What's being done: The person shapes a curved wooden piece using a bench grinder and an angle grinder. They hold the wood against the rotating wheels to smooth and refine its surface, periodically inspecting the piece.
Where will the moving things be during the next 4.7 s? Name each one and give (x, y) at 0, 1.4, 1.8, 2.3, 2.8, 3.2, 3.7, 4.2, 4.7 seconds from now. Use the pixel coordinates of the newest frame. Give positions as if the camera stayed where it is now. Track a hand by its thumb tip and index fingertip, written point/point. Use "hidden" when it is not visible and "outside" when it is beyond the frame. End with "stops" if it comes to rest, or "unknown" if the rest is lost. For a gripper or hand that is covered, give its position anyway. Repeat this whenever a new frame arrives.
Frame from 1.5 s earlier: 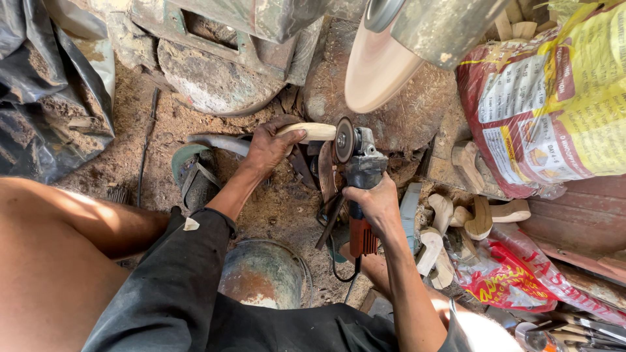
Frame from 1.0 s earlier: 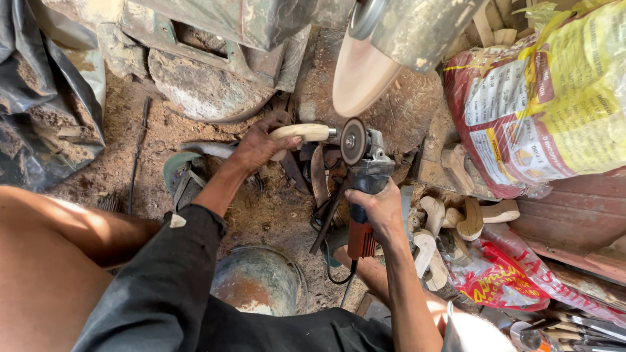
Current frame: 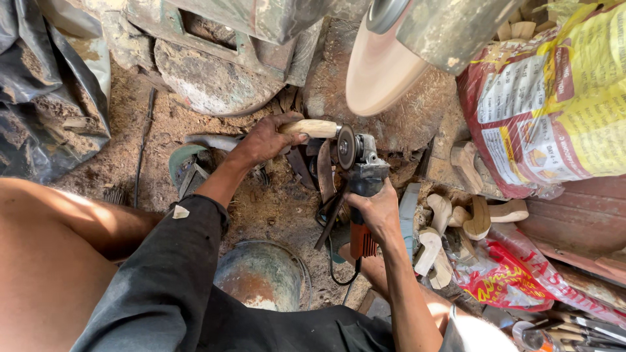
orange and black angle grinder: (365, 189) (361, 174) (373, 181) (358, 180) (357, 178) (361, 175) (367, 183) (360, 181) (362, 175)
left hand: (307, 141)/(303, 121) (307, 144)/(310, 122) (305, 139)/(310, 120) (300, 139)/(310, 120) (295, 139)/(313, 118) (299, 140)/(314, 125) (303, 142)/(314, 123) (300, 141)/(315, 123) (297, 152)/(318, 124)

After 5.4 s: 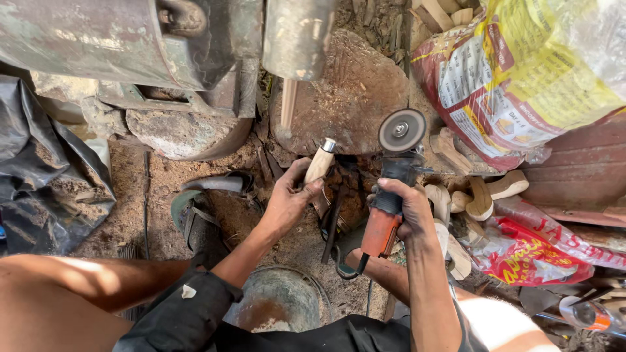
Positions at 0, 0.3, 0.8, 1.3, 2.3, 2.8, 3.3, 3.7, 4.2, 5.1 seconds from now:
curved wooden handle with metal ferrule: (317, 170) (344, 193) (377, 229) (368, 200) (366, 192) (333, 178) (342, 156) (355, 138) (353, 141) (356, 149)
orange and black angle grinder: (393, 182) (468, 206) (487, 196) (540, 139) (463, 137) (467, 144) stops
dark-handled hammer: (335, 215) (335, 215) (335, 215) (335, 215) (335, 215) (335, 215) (354, 220) (443, 196) (416, 155) (451, 188)
left hand: (322, 181)/(316, 161) (362, 211)/(346, 185) (385, 257)/(375, 213) (372, 200)/(365, 184) (363, 179)/(363, 171) (336, 171)/(328, 160) (360, 163)/(353, 148) (372, 142)/(363, 133) (367, 141)/(360, 133) (383, 143)/(367, 137)
right hand: (385, 183)/(382, 182) (396, 182)/(390, 182) (396, 190)/(386, 189) (425, 171)/(427, 167) (416, 168)/(439, 160) (365, 197)/(378, 192) (347, 203)/(343, 206) (430, 180)/(424, 196) (401, 156)/(408, 171) (443, 170)/(430, 194)

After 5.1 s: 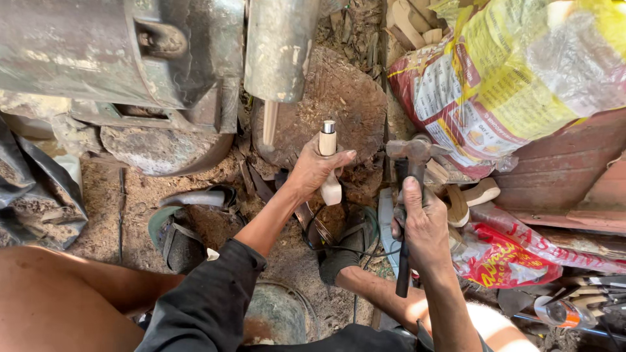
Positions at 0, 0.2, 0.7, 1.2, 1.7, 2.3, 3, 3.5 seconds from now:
curved wooden handle with metal ferrule: (329, 160) (329, 145) (323, 126) (328, 151) (333, 133) (333, 139) (328, 138) (333, 146)
dark-handled hammer: (411, 200) (397, 199) (374, 151) (418, 187) (414, 185) (395, 158) (424, 185) (449, 148)
left hand: (354, 154)/(340, 148) (352, 148)/(341, 143) (345, 139)/(333, 115) (353, 141)/(343, 141) (355, 140)/(349, 129) (351, 142)/(347, 126) (355, 141)/(342, 143) (349, 159)/(340, 155)
right hand: (408, 180)/(398, 203) (381, 182)/(379, 198) (350, 150)/(353, 165) (403, 172)/(390, 191) (380, 172)/(380, 190) (383, 167)/(387, 180) (394, 173)/(383, 200) (396, 166)/(388, 181)

